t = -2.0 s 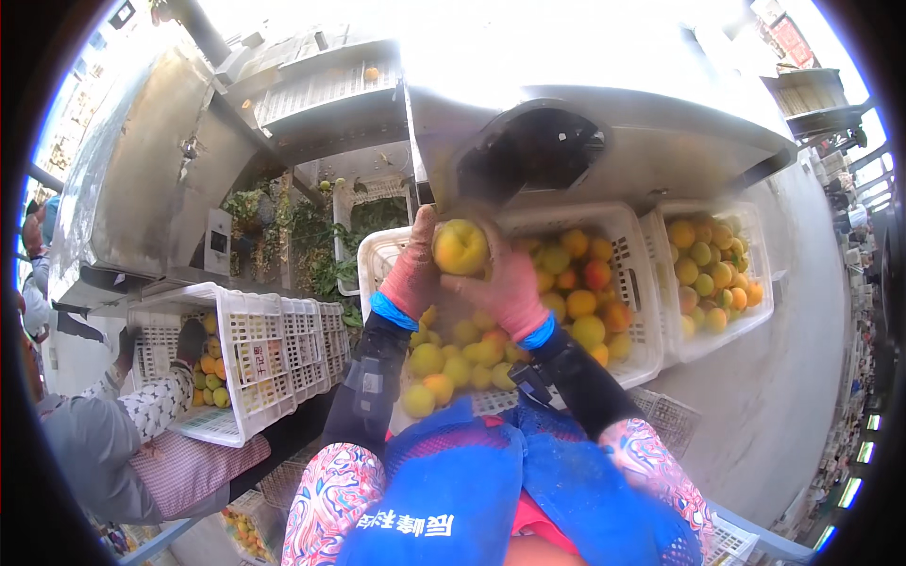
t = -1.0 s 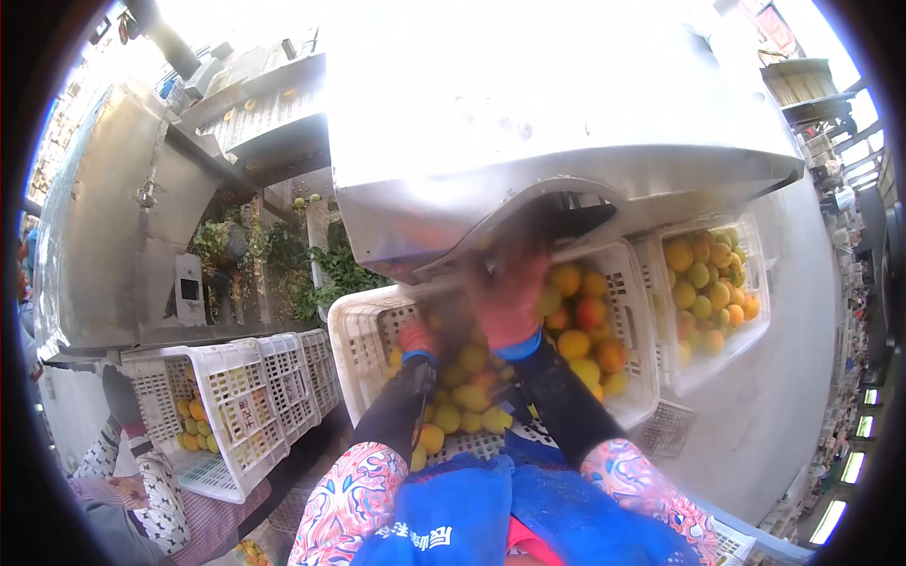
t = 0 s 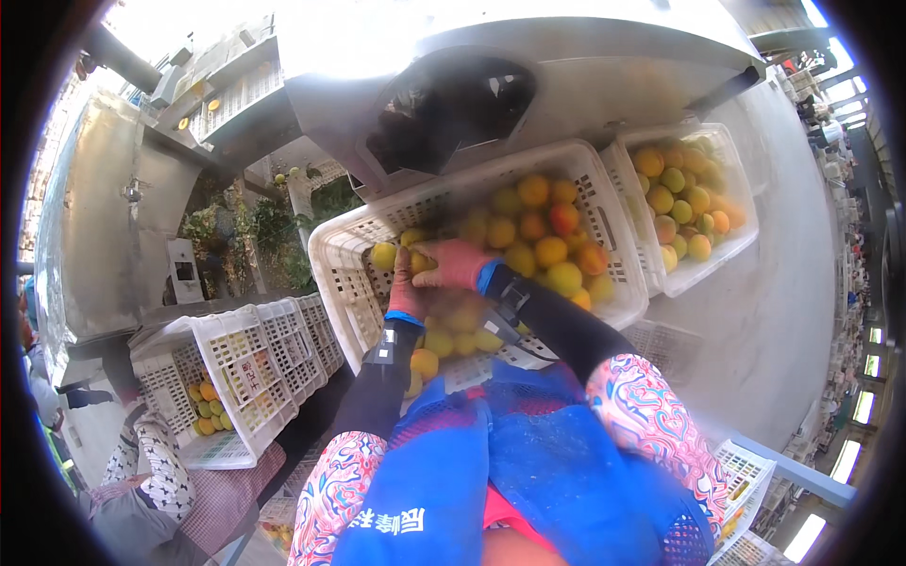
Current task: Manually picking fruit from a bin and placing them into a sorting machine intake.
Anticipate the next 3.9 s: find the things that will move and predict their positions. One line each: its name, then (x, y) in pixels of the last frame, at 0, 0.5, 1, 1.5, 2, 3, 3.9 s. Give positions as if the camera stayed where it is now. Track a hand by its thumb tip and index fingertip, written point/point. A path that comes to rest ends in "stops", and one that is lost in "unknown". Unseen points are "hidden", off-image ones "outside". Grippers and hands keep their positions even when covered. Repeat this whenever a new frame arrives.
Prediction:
red peach with leaf: (565, 218) (533, 235) (486, 259) (479, 185) hidden hidden hidden
yellow peach: (422, 260) (437, 287) (438, 262) (393, 238) (408, 224) hidden hidden
left hand: (412, 248)/(439, 245) (416, 275)/(440, 266) (398, 265)/(461, 230) (344, 252)/(415, 199) (374, 226)/(411, 198) (478, 305)/(468, 267) (383, 244)/(423, 202)
right hand: (440, 264)/(442, 245) (528, 248)/(541, 217) (477, 277)/(488, 222) (445, 204)/(481, 159) (427, 123)/(451, 98) (496, 226)/(483, 206) (457, 241)/(483, 175)

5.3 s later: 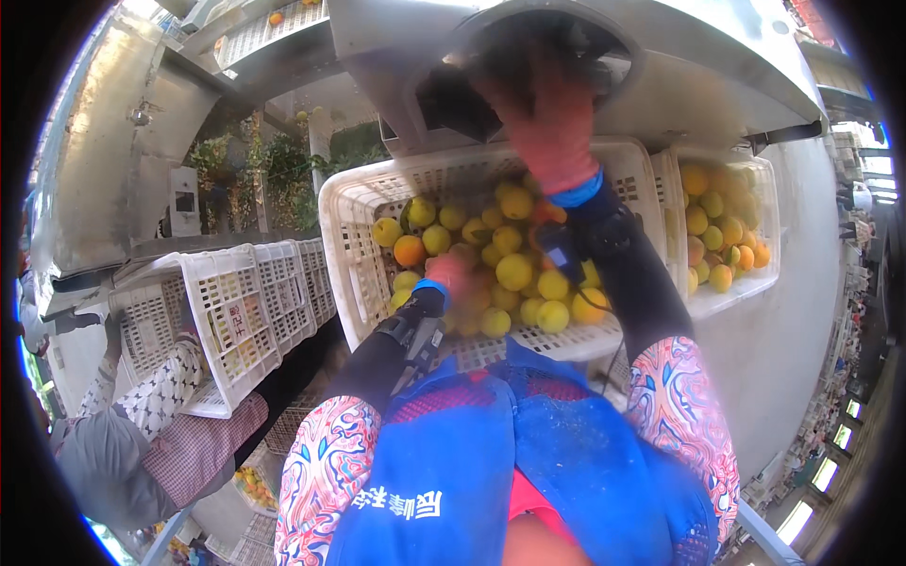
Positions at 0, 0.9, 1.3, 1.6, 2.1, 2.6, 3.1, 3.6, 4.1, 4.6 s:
yellow peach: hidden (483, 214) (488, 77) hidden hidden hidden hidden hidden hidden hidden
yellow-green peach with leaf: hidden hidden hidden hidden (503, 230) (479, 200) (475, 127) hidden hidden hidden
golden peach: hidden hidden hidden hidden hidden (424, 207) (420, 193) (447, 183) hidden hidden
left hand: (486, 273)/(471, 253) (483, 238)/(473, 169) (454, 228)/(442, 203) (457, 270)/(462, 249) (480, 253)/(475, 235) (412, 230)/(445, 184) (405, 205)/(431, 154) (419, 178)/(447, 152) (456, 248)/(436, 230) (451, 226)/(438, 224)
right hand: (472, 96)/(500, 55) (468, 248)/(508, 167) (461, 111)/(497, 57) (493, 219)/(496, 203) (498, 253)/(500, 212) (470, 241)/(504, 165) (487, 150)/(490, 90) (441, 203)/(468, 126) (486, 80)/(506, 50) (490, 221)/(491, 192)

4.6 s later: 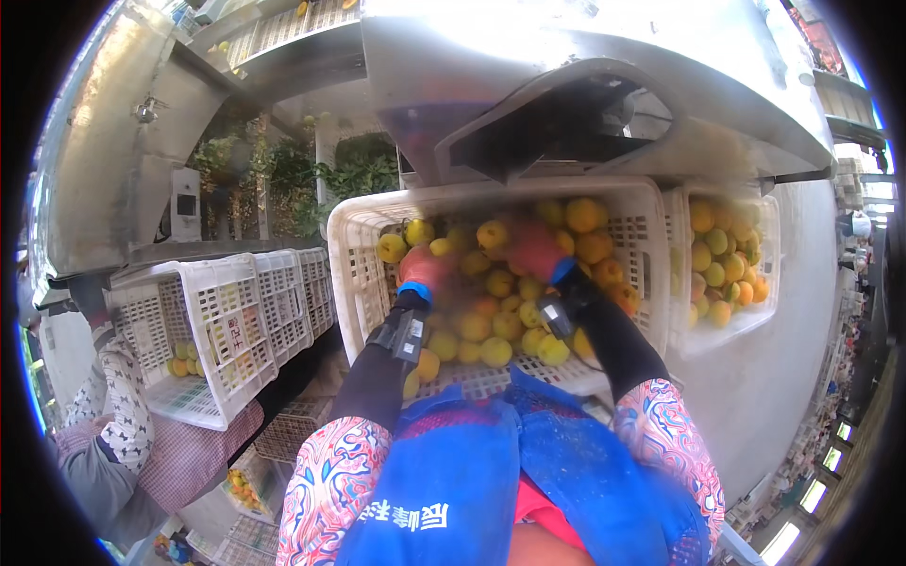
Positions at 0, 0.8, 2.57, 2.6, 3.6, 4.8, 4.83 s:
golden peach with stem: (493, 235) (505, 218) hidden hidden hidden hidden hidden
yellow-green peach: (442, 249) (438, 224) hidden hidden hidden hidden hidden
yellow peach: hidden hidden (471, 262) (472, 260) (514, 196) hidden hidden
yellow-orange peach: hidden hidden (445, 268) (442, 268) (436, 244) (507, 127) (505, 106)
left hand: (459, 251)/(445, 247) (392, 238)/(452, 197) (458, 261)/(443, 247) (457, 258)/(441, 247) (397, 249)/(440, 209) (450, 243)/(442, 223) (449, 248)/(442, 230)
right hand: (499, 251)/(501, 221) (478, 246)/(526, 175) (477, 273)/(480, 239) (479, 271)/(483, 238) (488, 220)/(547, 161) (477, 158)/(519, 121) (479, 135)/(515, 107)

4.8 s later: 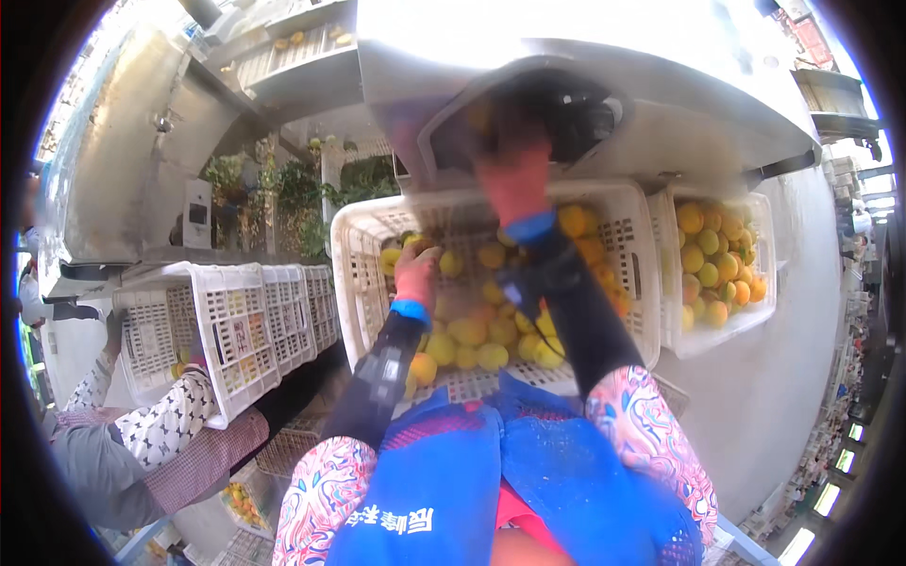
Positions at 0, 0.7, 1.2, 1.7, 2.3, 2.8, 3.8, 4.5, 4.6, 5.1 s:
yellow-green peach: hidden hidden (429, 242) (444, 234) (475, 226) hidden hidden hidden hidden hidden
yellow peach: hidden hidden hidden hidden hidden hidden (456, 297) (461, 250) (462, 238) (474, 183)
left hand: (442, 259)/(436, 243) (466, 268)/(462, 260) (394, 243)/(448, 209) (439, 254)/(430, 199) (467, 242)/(459, 200) (453, 268)/(438, 258) (429, 236)/(482, 240) (433, 238)/(469, 226) (429, 219)/(469, 213) (479, 276)/(482, 264)
right hand: (458, 146)/(488, 120) (477, 276)/(476, 254) (456, 263)/(491, 199) (475, 132)/(507, 96) (463, 255)/(489, 187) (495, 132)/(506, 108) (459, 289)/(481, 220) (481, 151)/(490, 128) (484, 139)/(506, 104) (461, 206)/(491, 150)

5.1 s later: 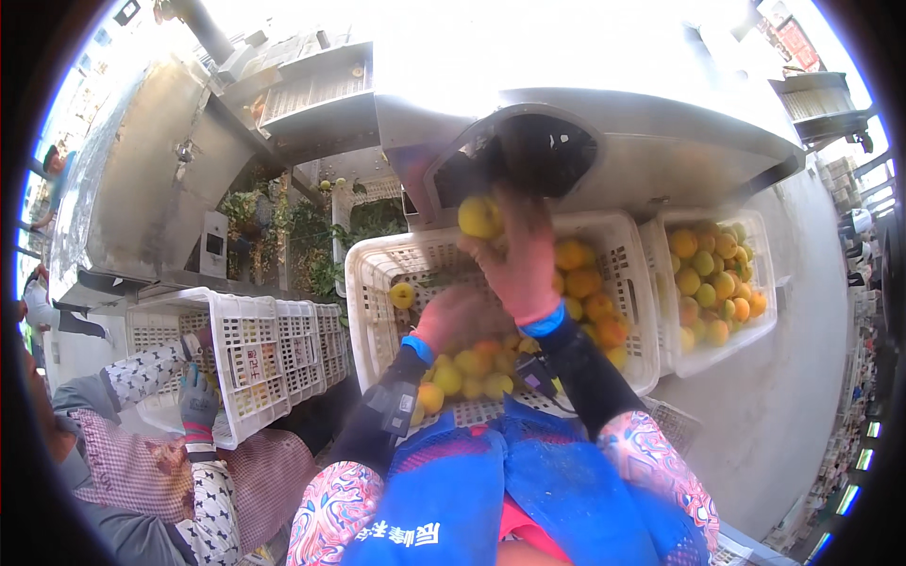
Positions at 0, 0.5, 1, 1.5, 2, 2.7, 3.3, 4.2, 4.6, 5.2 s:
orange-red peach: hidden hidden hidden (469, 300) (441, 273) (446, 256) (476, 264) hidden hidden hidden
golden peach: hidden hidden hidden (464, 335) (451, 318) (459, 303) (474, 325) (472, 264) (491, 237) hidden
left hand: (487, 306)/(489, 295) (489, 363)/(495, 346) (473, 354)/(468, 340) (464, 313)/(476, 301) (400, 281)/(455, 259) (422, 267)/(460, 254) (423, 243)/(495, 245) (447, 251)/(491, 242) (463, 231)/(470, 229) (477, 300)/(482, 282)
right hand: (469, 238)/(496, 187) (563, 263)/(578, 243) (463, 295)/(463, 276) (537, 267)/(558, 248) (481, 315)/(506, 242) (474, 165)/(509, 125) (465, 297)/(498, 229) (461, 296)/(482, 223) (467, 263)/(511, 199) (520, 285)/(519, 269)

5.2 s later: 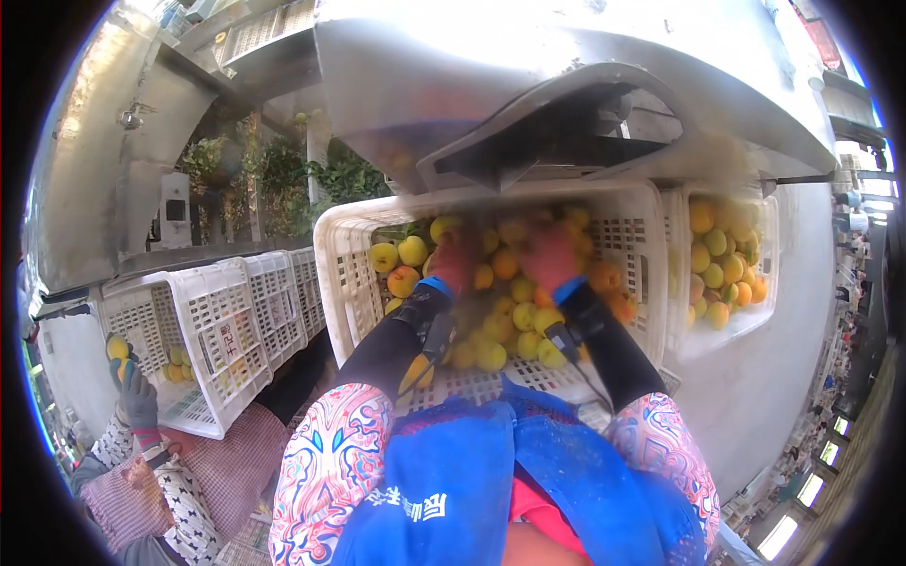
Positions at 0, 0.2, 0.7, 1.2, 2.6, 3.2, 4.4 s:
golden peach: hidden hidden (479, 260) (514, 222) hidden hidden hidden
orange peach: hidden hidden hidden hidden hidden (492, 269) (487, 162)
yellow-green peach: hidden hidden hidden hidden hidden (454, 264) (420, 275)
left hand: (465, 255)/(470, 234) (465, 262)/(467, 243) (414, 251)/(468, 233) (390, 260)/(441, 217) (483, 273)/(475, 245) (465, 285)/(470, 263) (390, 280)/(429, 229)
right hand: (516, 245)/(515, 226) (517, 242)/(516, 219) (496, 260)/(492, 233) (483, 247)/(548, 183) (524, 187)/(536, 147) (496, 287)/(493, 255) (502, 173)/(502, 116)

